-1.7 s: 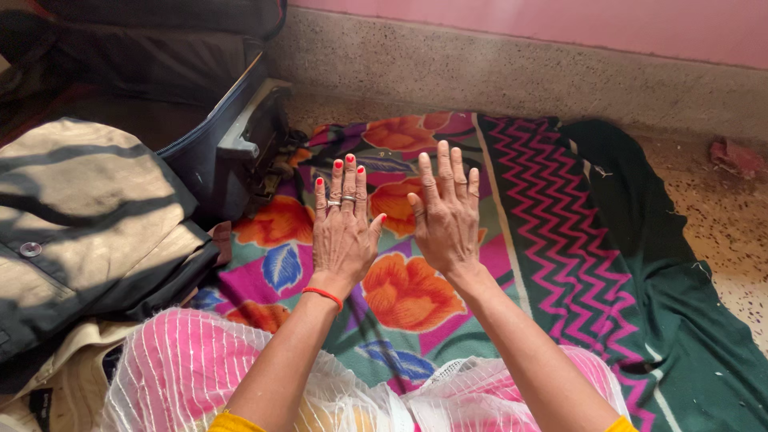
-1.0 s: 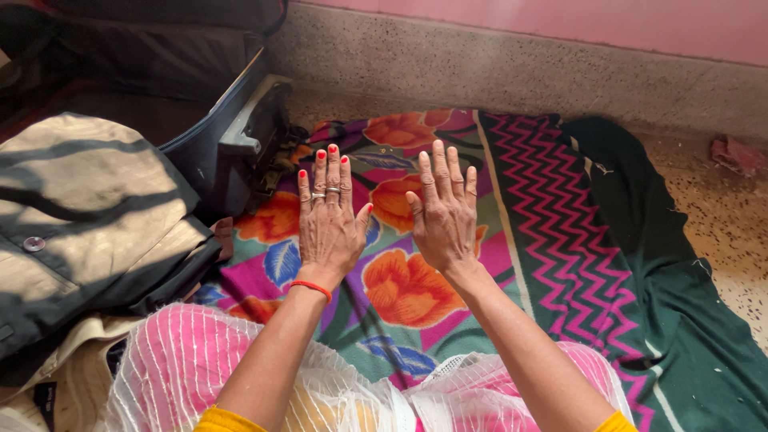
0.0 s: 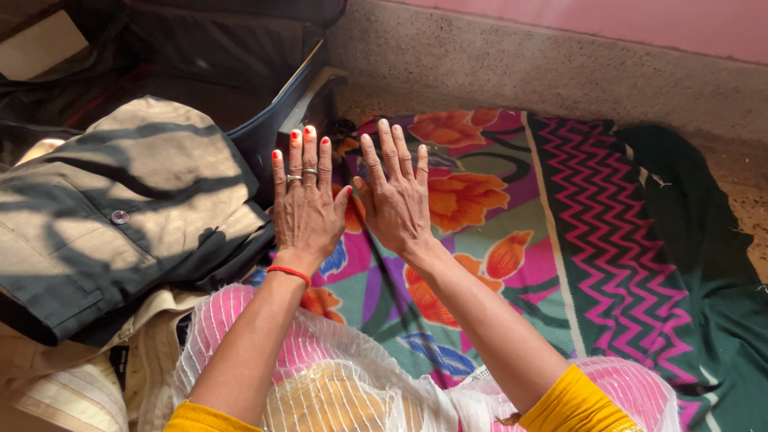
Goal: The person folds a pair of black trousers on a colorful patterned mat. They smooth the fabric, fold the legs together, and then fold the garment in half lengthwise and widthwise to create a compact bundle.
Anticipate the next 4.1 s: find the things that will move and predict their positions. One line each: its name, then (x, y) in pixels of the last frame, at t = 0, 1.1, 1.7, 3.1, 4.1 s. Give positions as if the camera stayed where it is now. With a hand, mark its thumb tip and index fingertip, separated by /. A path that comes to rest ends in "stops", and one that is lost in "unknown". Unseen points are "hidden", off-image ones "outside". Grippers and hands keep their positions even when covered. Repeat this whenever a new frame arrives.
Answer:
black trousers: (132, 216) (132, 216) (132, 216) (570, 37) (519, 263)
left hand: (351, 190)/(322, 136) (305, 184)/(279, 136) (231, 178)/(213, 157) outside (399, 235)/(412, 219)
right hand: (357, 180)/(366, 135) (299, 184)/(298, 137) (267, 181)/(261, 139) outside (542, 309)/(538, 291)

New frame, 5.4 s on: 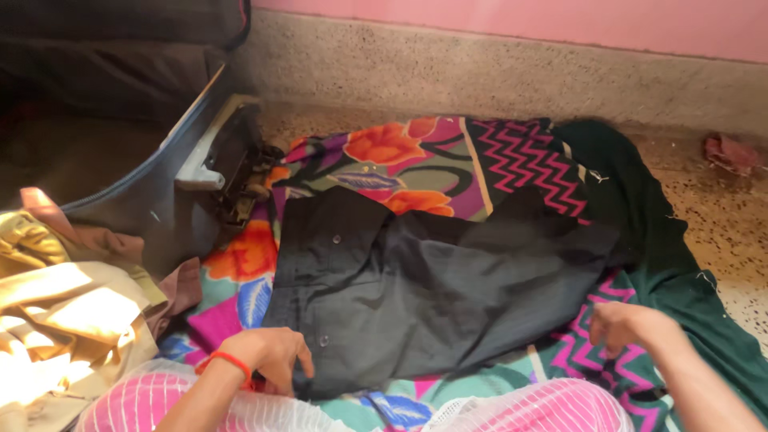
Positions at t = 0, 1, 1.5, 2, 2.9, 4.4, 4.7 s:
black trousers: (438, 288) (429, 287) (431, 292) (422, 285) (423, 274) stops
left hand: (286, 378)/(307, 363) (324, 232)/(335, 223) (353, 236)/(354, 205) (314, 244)/(325, 228) (331, 212)/(338, 188) (352, 229)/(345, 204) (350, 226)/(342, 202)
right hand: (600, 334)/(585, 322) (486, 284)/(489, 279) (430, 247)/(433, 250) (377, 251)/(364, 239) (492, 217)/(505, 208) (415, 214)/(429, 191) (382, 227)/(397, 203)

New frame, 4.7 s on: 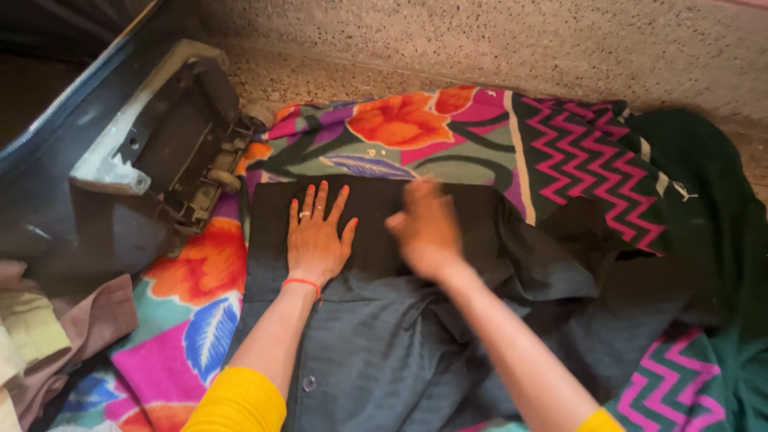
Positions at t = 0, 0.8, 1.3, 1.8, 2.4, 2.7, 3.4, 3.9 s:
black trousers: (450, 306) (455, 299) (450, 299) (451, 300) (452, 295) (450, 308) (464, 316) (453, 319)
left hand: (353, 221)/(343, 185) (383, 239)/(364, 200) (362, 231)/(351, 191) (367, 234)/(364, 196) (372, 281)/(358, 276) outside/(328, 395) (285, 409)/(311, 397) (349, 381)/(345, 320)
right hand: (397, 222)/(419, 187) (451, 224)/(480, 196) (364, 236)/(371, 199) (401, 221)/(419, 190) (436, 289)/(441, 290) outside/(470, 408) (616, 416)/(599, 396) (425, 373)/(422, 354)

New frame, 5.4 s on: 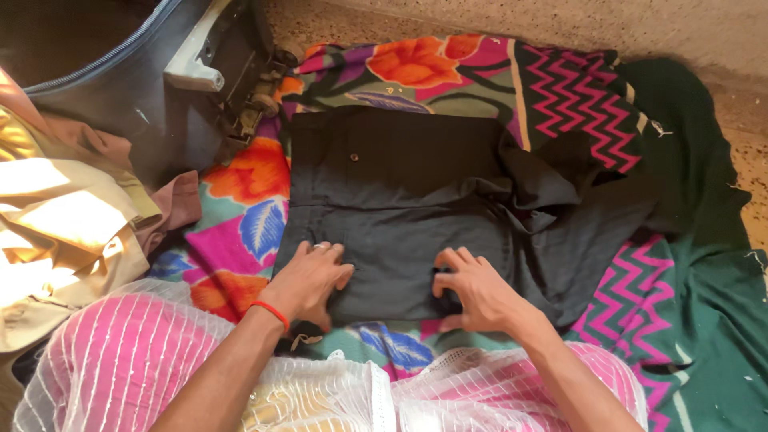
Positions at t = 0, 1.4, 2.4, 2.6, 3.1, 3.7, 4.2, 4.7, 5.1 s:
black trousers: (450, 216) (457, 215) (457, 218) (458, 218) (456, 222) (455, 220) (449, 217) (449, 217) (448, 234)
left hand: (328, 320)/(337, 288) (360, 273)/(358, 265) (377, 331)/(383, 318) (376, 339)/(378, 331) (377, 355)/(390, 347) (373, 248)/(358, 212) (373, 246)/(366, 210) (383, 214)/(375, 181) (372, 200)/(364, 177)
right hand: (446, 319)/(444, 295) (454, 284)/(449, 279) (444, 326)/(445, 319) (454, 340)/(451, 338) (469, 320)/(489, 314) (413, 261)/(432, 224) (383, 266)/(393, 230) (395, 225)/(402, 200) (448, 190)/(472, 171)

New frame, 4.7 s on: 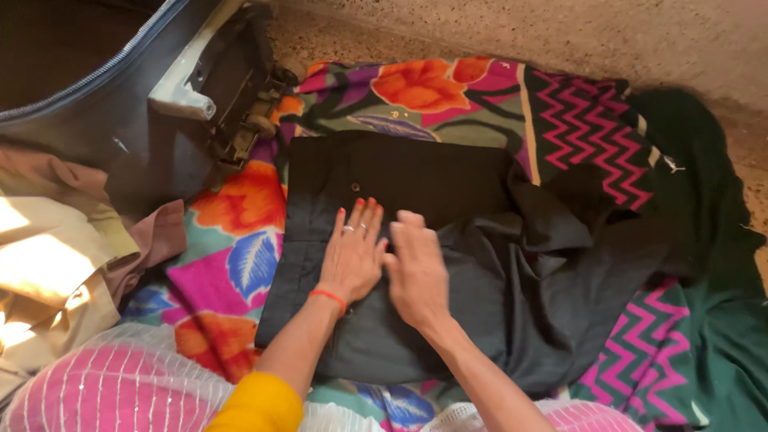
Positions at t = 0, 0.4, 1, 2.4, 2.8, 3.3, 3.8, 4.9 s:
black trousers: (456, 252) (454, 266) (456, 268) (467, 278) (461, 297) (461, 290) (472, 121) (455, 238)
left hand: (384, 246)/(375, 209) (371, 229)/(364, 202) (343, 210)/(329, 145) (319, 203)/(338, 176) (317, 255)/(338, 202) (322, 225)/(323, 198) (310, 152)/(339, 117) (332, 291)/(334, 265)
right hand: (398, 261)/(405, 233) (454, 215)/(480, 195) (453, 201)/(459, 160) (502, 229)/(517, 201) (494, 256)/(487, 226) (525, 253)/(523, 228) (613, 197)/(619, 173) (522, 308)/(529, 302)

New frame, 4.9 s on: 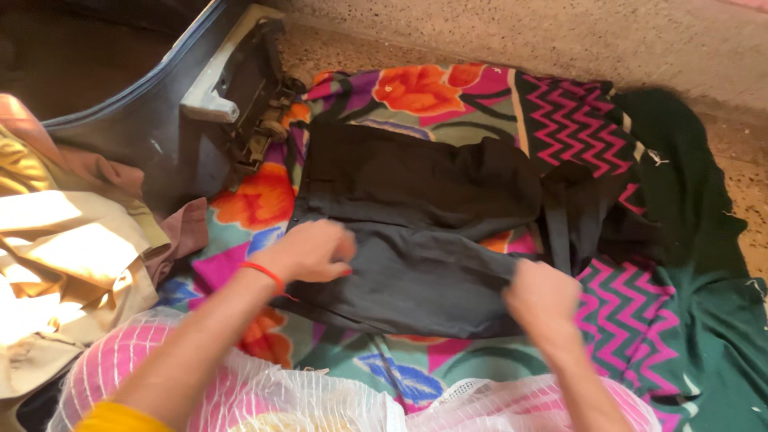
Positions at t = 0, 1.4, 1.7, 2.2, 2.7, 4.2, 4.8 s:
left hand: (341, 278)/(342, 255) (428, 276)/(403, 234) (396, 266)/(377, 230) (358, 248)/(348, 217) (385, 255)/(370, 224) (406, 314)/(411, 298) (389, 278)/(388, 245)
right hand: (513, 291)/(519, 285) (458, 264)/(488, 242) (457, 266)/(486, 243) (362, 270)/(375, 240) (462, 260)/(491, 238) (526, 302)/(531, 287) (415, 292)/(414, 270)

